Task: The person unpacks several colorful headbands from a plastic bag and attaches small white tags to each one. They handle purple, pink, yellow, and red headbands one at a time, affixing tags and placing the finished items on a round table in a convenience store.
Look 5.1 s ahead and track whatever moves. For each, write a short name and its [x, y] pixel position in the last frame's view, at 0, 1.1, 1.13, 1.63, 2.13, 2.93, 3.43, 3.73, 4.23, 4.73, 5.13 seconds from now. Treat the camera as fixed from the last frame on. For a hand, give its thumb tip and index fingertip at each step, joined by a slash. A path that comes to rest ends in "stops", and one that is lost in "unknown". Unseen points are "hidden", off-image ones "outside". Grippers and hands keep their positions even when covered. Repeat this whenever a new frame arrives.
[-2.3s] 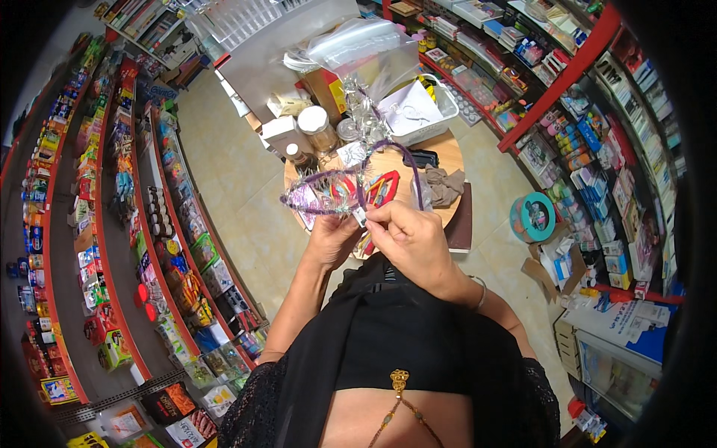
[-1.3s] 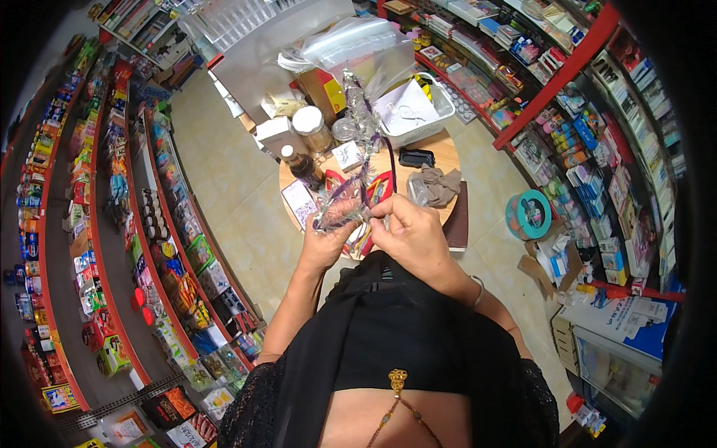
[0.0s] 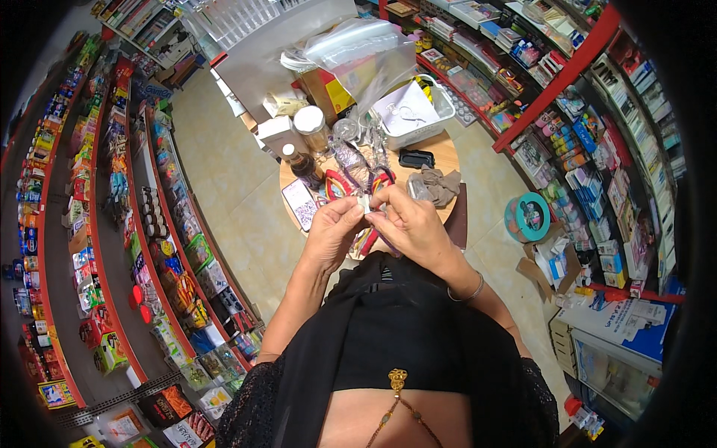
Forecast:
purple tinsel bunny-ear headband: [361, 170] [380, 169] [380, 169] [384, 172] [377, 169] [391, 176] [387, 180] [376, 194] [387, 177] [387, 170] [385, 169]
left hand: [358, 206]/[370, 204] [370, 211]/[365, 195] [370, 211]/[365, 195] [372, 212]/[366, 193] [381, 219]/[376, 185] [369, 213]/[370, 191] stops
right hand: [371, 216]/[378, 204] [386, 212]/[392, 198] [386, 213]/[392, 199] [381, 214]/[382, 197] [389, 203]/[387, 204] [395, 192]/[407, 211] [392, 189]/[388, 211] [387, 191]/[384, 214] [385, 197]/[382, 207] [382, 204]/[377, 202] [380, 208]/[378, 204]

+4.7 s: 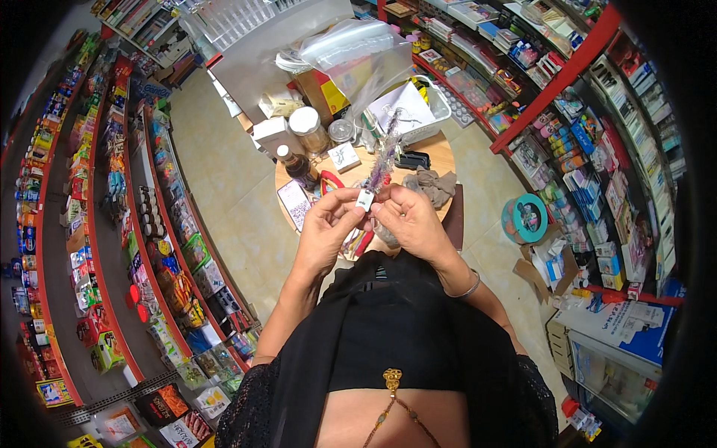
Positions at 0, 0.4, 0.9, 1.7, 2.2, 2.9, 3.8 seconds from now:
left hand: [359, 209]/[363, 194] [360, 211]/[364, 195] [361, 212]/[368, 197] [351, 208]/[364, 204] [352, 212]/[364, 210] [349, 208]/[359, 206] [340, 212]/[354, 199]

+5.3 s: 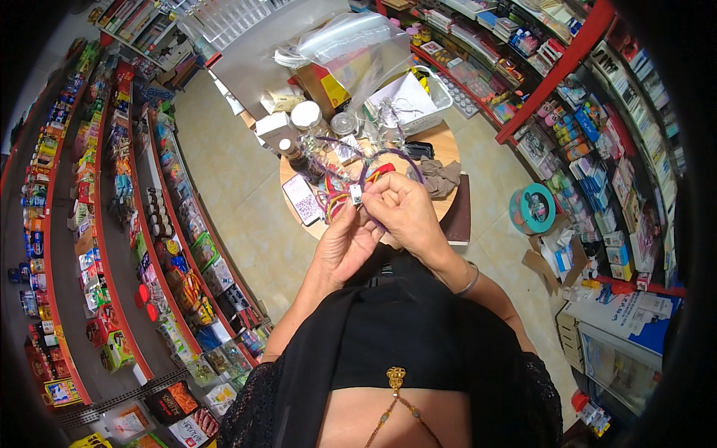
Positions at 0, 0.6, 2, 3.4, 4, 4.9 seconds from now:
purple tinsel bunny-ear headband: [371, 159] [373, 157] [352, 155] stops
left hand: [350, 205]/[369, 191] [352, 202]/[365, 196] [351, 195]/[356, 185] [364, 204]/[349, 179] [362, 204]/[350, 182] [371, 206]/[346, 177]
right hand: [365, 196]/[370, 198] [366, 199]/[370, 197] [367, 198]/[373, 191] [375, 203]/[377, 191] [372, 204]/[367, 180] [369, 198]/[383, 200]

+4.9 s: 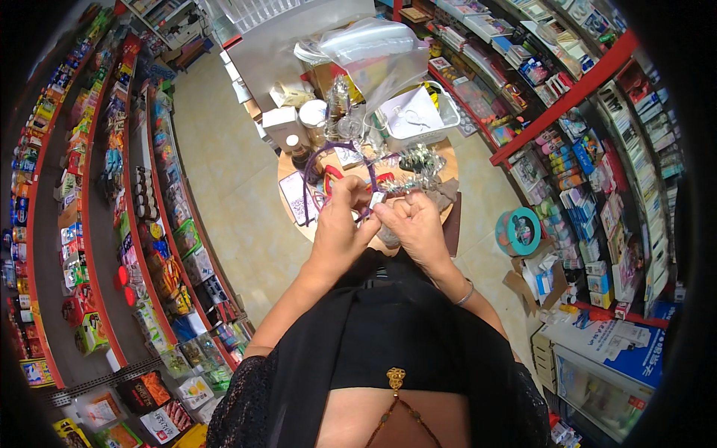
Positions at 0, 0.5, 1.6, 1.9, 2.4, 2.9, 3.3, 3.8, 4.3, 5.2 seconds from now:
purple tinsel bunny-ear headband: [366, 164] [376, 151] [366, 157] [367, 159] [376, 164] [356, 162] [358, 159] [355, 159] [350, 166] [405, 172]
left hand: [379, 214]/[360, 182] [358, 212]/[351, 196] [371, 188]/[376, 185] [370, 194]/[372, 186] [369, 203]/[370, 185] [366, 205]/[368, 186] [368, 201]/[366, 191] [367, 200]/[364, 194] [365, 204]/[365, 195] [381, 221]/[377, 198]
right hand: [379, 206]/[392, 210] [395, 184]/[399, 197] [394, 190]/[390, 203] [390, 192]/[383, 204] [387, 195]/[367, 199] [382, 197]/[369, 205] [383, 195]/[375, 208] [382, 199]/[376, 209] [381, 199]/[366, 208] [395, 201]/[378, 212]

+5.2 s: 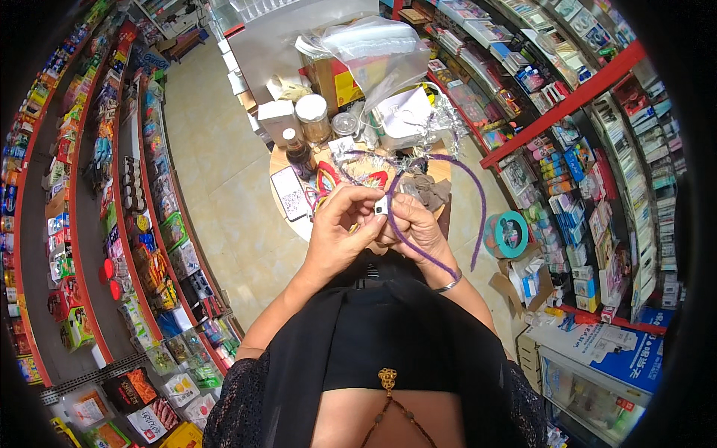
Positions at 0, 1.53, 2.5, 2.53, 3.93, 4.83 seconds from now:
purple tinsel bunny-ear headband: [406, 170] [388, 163] [400, 176] [400, 176] [381, 178] [361, 189]
left hand: [380, 219]/[377, 195] [369, 218]/[365, 190] [373, 220]/[362, 191] [374, 221]/[360, 191] [349, 188]/[362, 189] [347, 183]/[358, 183]
right hand: [394, 199]/[377, 210] [482, 183]/[479, 177] [380, 216]/[373, 202] [380, 217]/[373, 202] [404, 199]/[390, 194] [406, 185]/[388, 175]

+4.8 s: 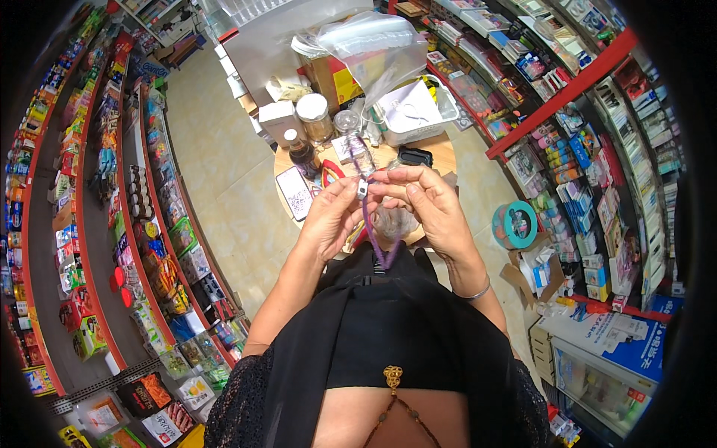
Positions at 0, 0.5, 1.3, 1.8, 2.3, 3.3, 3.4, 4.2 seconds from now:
left hand: [351, 182]/[362, 180] [351, 187]/[358, 181] [357, 193]/[360, 185] [356, 190]/[359, 184] [357, 189]/[359, 185] [359, 192]/[356, 184] stops
right hand: [409, 182]/[391, 172] [408, 184]/[392, 175] [403, 190]/[403, 183] [389, 187]/[387, 180] [384, 185]/[379, 179] [379, 199]/[381, 192] [379, 199]/[381, 193] [384, 199]/[388, 190]

